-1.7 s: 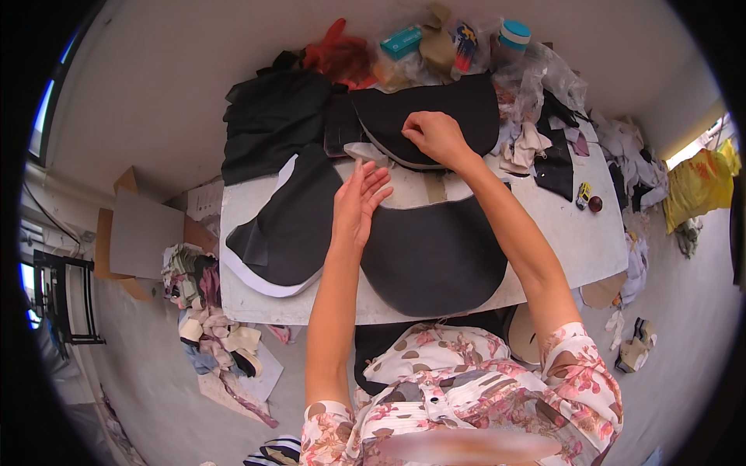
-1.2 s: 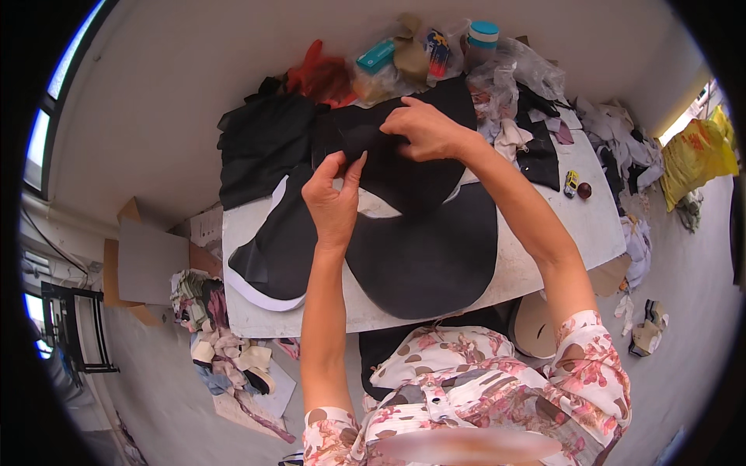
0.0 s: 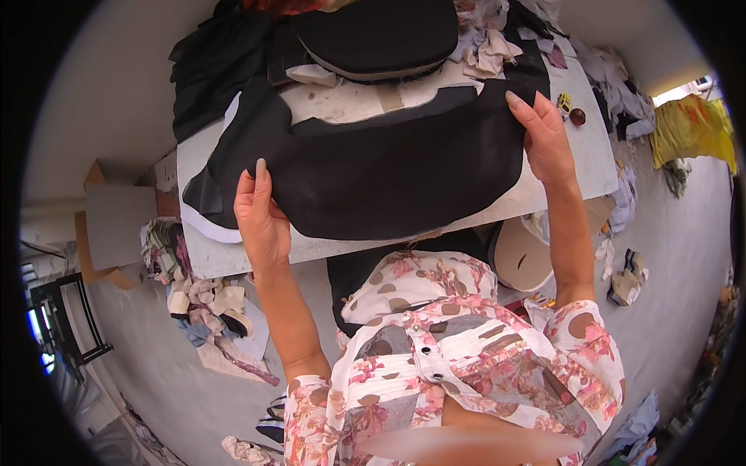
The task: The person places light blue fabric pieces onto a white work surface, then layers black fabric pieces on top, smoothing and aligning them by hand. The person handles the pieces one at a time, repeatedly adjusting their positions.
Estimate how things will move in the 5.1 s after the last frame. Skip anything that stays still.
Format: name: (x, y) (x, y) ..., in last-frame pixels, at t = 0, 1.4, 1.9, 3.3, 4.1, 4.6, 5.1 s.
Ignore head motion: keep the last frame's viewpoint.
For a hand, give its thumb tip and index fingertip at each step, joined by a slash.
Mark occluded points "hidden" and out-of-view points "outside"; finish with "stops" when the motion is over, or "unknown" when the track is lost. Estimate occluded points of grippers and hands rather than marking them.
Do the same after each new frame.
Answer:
sheer black fabric piece: (227, 169) (227, 169) (227, 169) (226, 178) (393, 187) (394, 156) (395, 157)
left hand: (260, 174)/(262, 160) (350, 160)/(331, 125) (314, 173)/(301, 157) (168, 225)/(170, 221) (272, 154)/(282, 155) (306, 142)/(298, 161) (307, 142)/(295, 156)
right hand: (509, 94)/(495, 94) (425, 141)/(429, 97) (384, 125)/(383, 111) (308, 83)/(306, 81) (504, 109)/(495, 114) (475, 111)/(476, 118) (471, 112)/(476, 112)

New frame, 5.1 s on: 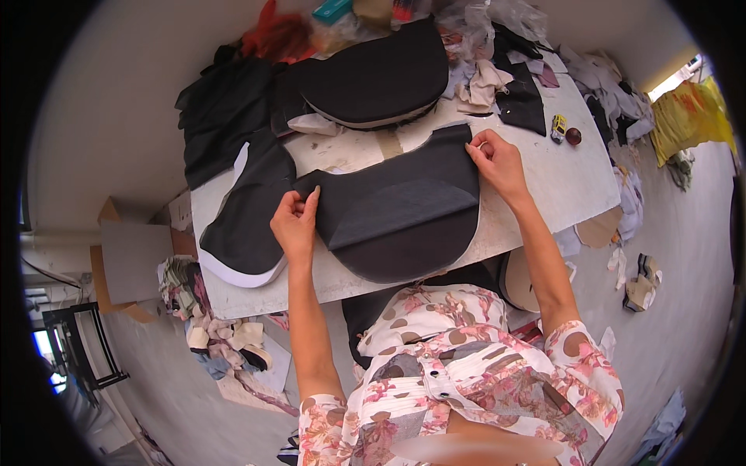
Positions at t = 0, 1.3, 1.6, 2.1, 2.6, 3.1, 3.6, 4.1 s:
sheer black fabric piece: (399, 200) (400, 213) (395, 217) (396, 216) (355, 240) (355, 240) (363, 246) (377, 240)
left hand: (314, 190)/(304, 203) (338, 197)/(332, 192) (337, 198)/(328, 186) (378, 220)/(360, 181) (235, 221)/(234, 205) (307, 209)/(305, 204) (317, 206)/(313, 201) (332, 205)/(323, 206)
right hand: (468, 147)/(474, 147) (451, 258)/(455, 247) (436, 222)/(434, 187) (429, 198)/(425, 156) (351, 93)/(357, 86) (333, 209)/(341, 196) (341, 200)/(343, 197) (347, 199)/(345, 196)

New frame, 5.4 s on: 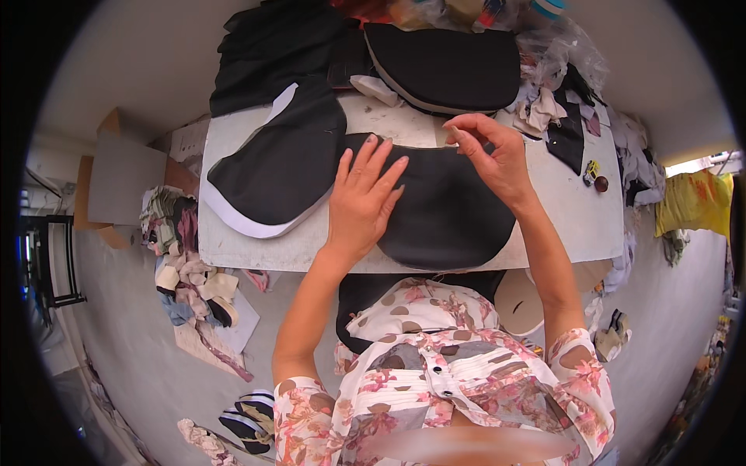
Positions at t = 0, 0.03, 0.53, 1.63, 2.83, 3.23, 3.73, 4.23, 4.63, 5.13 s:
black curved fabric piece: (445, 68) (445, 68) (449, 55) (441, 89) (443, 202) (443, 205) (447, 204) (412, 215) stops
sheer black fabric piece: (286, 163) (286, 163) (286, 163) (286, 163) (286, 163) (286, 163) (286, 163) (286, 163) (271, 156) (267, 154)
left hand: (389, 186)/(392, 154) (404, 198)/(412, 164) (413, 211)/(406, 157) (325, 76)/(323, 62) (355, 150)/(347, 161) (350, 153)/(336, 156) (399, 196)/(394, 155) (338, 202)/(333, 187) (237, 218)/(234, 217) (256, 196)/(235, 186)
right hand: (450, 137)/(443, 129) (460, 131)/(454, 123) (431, 80)/(434, 76) (529, 89)/(529, 79) (511, 145)/(515, 146) (502, 144)/(516, 140) (467, 188)/(473, 147) (400, 161)/(401, 155) (270, 193)/(272, 186) (274, 177)/(275, 175)

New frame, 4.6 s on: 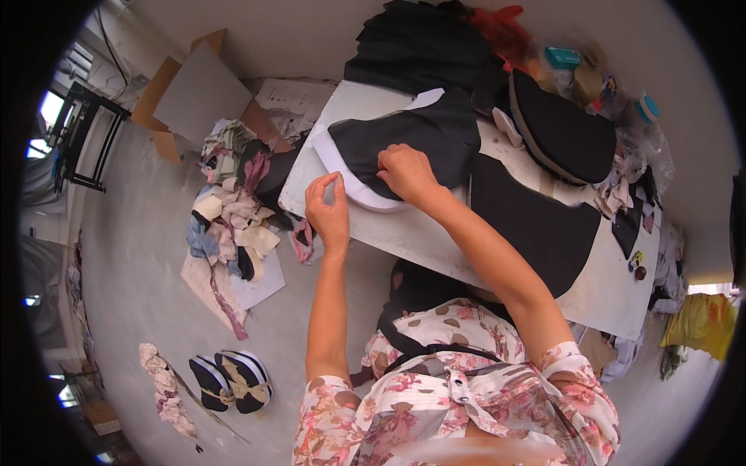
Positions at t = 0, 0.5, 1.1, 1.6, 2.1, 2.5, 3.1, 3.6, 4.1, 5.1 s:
sheer black fabric piece: (402, 140) (400, 136) (544, 96) (510, 200) (515, 226) (528, 292) (541, 242) (535, 237) (536, 241) (555, 242)
black curved fabric piece: (565, 130) (565, 130) (565, 130) (565, 130) (565, 130) (565, 130) (565, 130) (565, 130) (565, 130) (543, 166)
left hand: (339, 180)/(335, 178) (360, 170)/(343, 152) (353, 171)/(338, 153) (422, 198)/(493, 181) (483, 229)/(486, 215) (422, 267)/(411, 250) (474, 175)/(470, 180) (467, 176)/(454, 168) (494, 230)/(499, 189) (532, 125)/(528, 121)
right hand: (379, 172)/(383, 167) (391, 159)/(389, 159) (592, 49)/(582, 49) (520, 242)/(527, 238) (511, 230)/(502, 197) (590, 296)/(594, 289) (587, 226)/(591, 214) (573, 217)/(594, 199) (545, 238)/(564, 207) (555, 155)/(558, 121)

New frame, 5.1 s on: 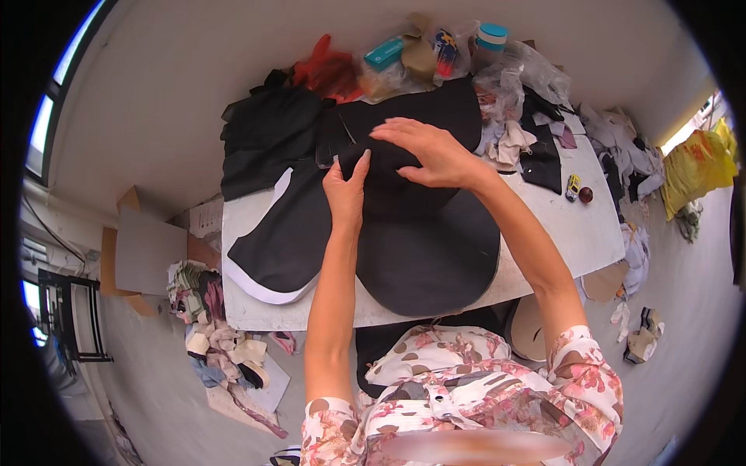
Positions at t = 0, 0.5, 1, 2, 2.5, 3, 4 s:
black curved fabric piece: (402, 181) (383, 168) (420, 248) (421, 256) (418, 260) (422, 261) (414, 249)
left hand: (367, 153)/(366, 150) (293, 168)/(294, 162) (290, 237)/(297, 223) (345, 217)/(336, 226) (365, 232)/(345, 207) (406, 258)/(391, 220) (259, 273)/(251, 271)
right hand: (400, 166)/(377, 137) (475, 130)/(475, 123) (528, 175)/(513, 173) (477, 190)/(491, 189) (450, 220)/(459, 174) (450, 236)/(451, 201) (286, 260)/(290, 256)

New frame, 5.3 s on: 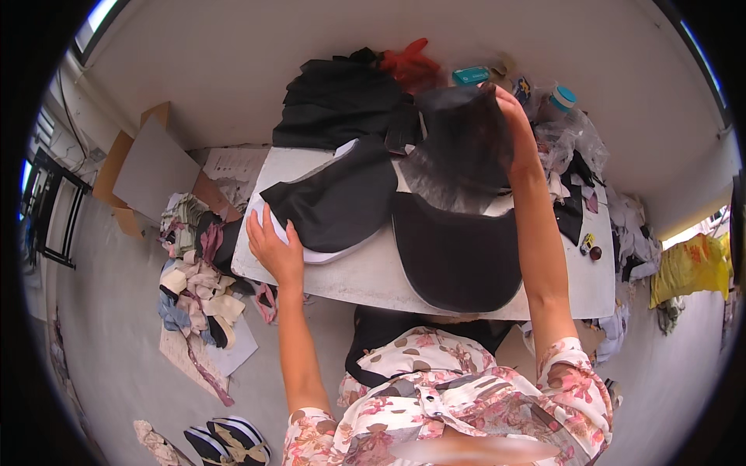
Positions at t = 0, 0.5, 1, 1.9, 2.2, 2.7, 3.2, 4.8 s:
sheer black fabric piece: (460, 146) (391, 259) (380, 320) (459, 258) (459, 257) (471, 259) stops
black curved fabric piece: (479, 148) (479, 148) (479, 148) (479, 148) (479, 148) (479, 148) (479, 148) (472, 223)
left hand: (289, 221)/(271, 207) (381, 256)/(381, 237) (349, 314)/(346, 294) (394, 213)/(385, 219) (393, 212)/(381, 218) (436, 249)/(433, 213) (436, 238)/(425, 201) (384, 162)/(392, 173)
right hand: (490, 97)/(475, 97) (409, 305)/(417, 298) (435, 300)/(431, 283) (519, 236)/(523, 226) (513, 237)/(522, 221) (481, 253)/(493, 217) (471, 176)/(480, 173) (576, 190)/(565, 192)

